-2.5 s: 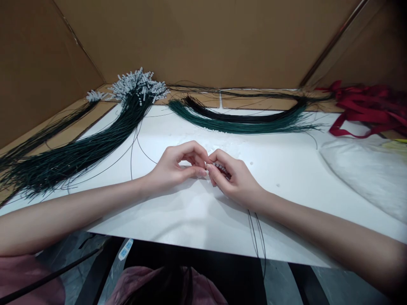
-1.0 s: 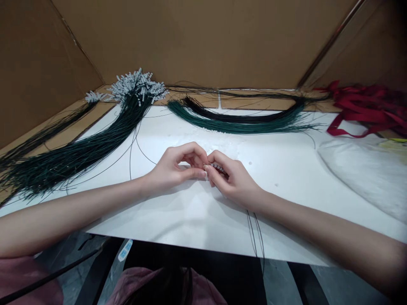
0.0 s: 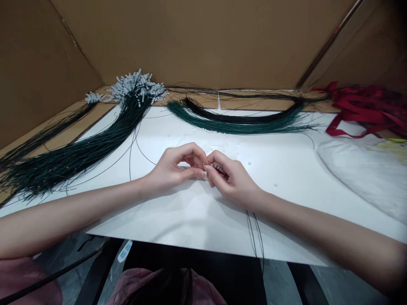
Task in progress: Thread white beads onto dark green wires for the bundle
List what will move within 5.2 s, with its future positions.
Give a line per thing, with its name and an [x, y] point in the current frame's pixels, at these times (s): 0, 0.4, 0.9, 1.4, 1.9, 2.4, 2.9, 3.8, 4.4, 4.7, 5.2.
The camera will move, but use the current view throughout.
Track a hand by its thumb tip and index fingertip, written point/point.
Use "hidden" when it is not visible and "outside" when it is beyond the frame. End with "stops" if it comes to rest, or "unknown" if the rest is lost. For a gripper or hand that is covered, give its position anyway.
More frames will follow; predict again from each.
left hand: [209, 175]/[205, 165] [208, 175]/[205, 163] [206, 171]/[203, 160] [206, 168]/[202, 159] [205, 163]/[201, 156] [205, 164]/[200, 158] [206, 165]/[201, 160] [202, 161]/[202, 163] [204, 167]/[203, 168] stops

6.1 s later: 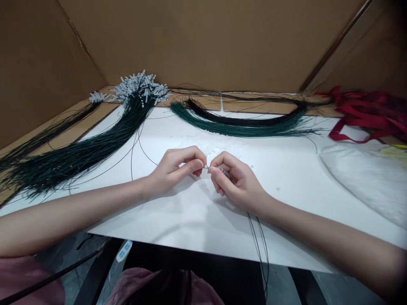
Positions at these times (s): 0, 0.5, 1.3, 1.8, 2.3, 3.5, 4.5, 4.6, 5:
left hand: [203, 163]/[204, 168] [207, 165]/[205, 172] [209, 168]/[207, 173] [208, 164]/[205, 172] [210, 165]/[207, 171] [212, 166]/[208, 172] [209, 163]/[206, 169] [209, 162]/[206, 169] [211, 169]/[209, 164]

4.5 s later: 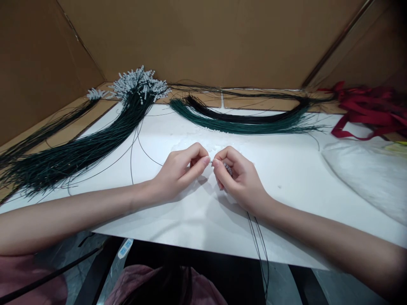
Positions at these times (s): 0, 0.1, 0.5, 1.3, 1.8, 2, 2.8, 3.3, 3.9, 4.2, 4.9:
right hand: [213, 162]/[217, 169] [213, 162]/[217, 169] [215, 160]/[217, 168] [213, 161]/[217, 168] [212, 162]/[215, 169] [211, 164]/[214, 170] [210, 172]/[209, 171] [207, 173]/[209, 176] [211, 168]/[213, 171] stops

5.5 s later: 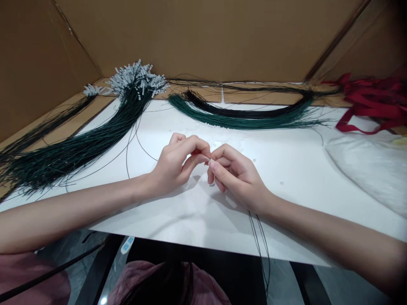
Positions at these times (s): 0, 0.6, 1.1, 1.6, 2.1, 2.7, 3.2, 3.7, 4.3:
left hand: [206, 154]/[206, 159] [199, 156]/[203, 161] [201, 155]/[201, 159] [208, 158]/[205, 161] [205, 153]/[205, 159] [204, 158]/[207, 155] [205, 160]/[206, 160] [203, 159]/[202, 164] [204, 155]/[200, 166]
right hand: [210, 163]/[211, 167] [210, 164]/[212, 170] [211, 163]/[213, 169] [211, 161]/[214, 167] [213, 162]/[215, 168] [212, 162]/[215, 169] [210, 163]/[212, 171] [209, 166]/[211, 172] [218, 155]/[211, 164]

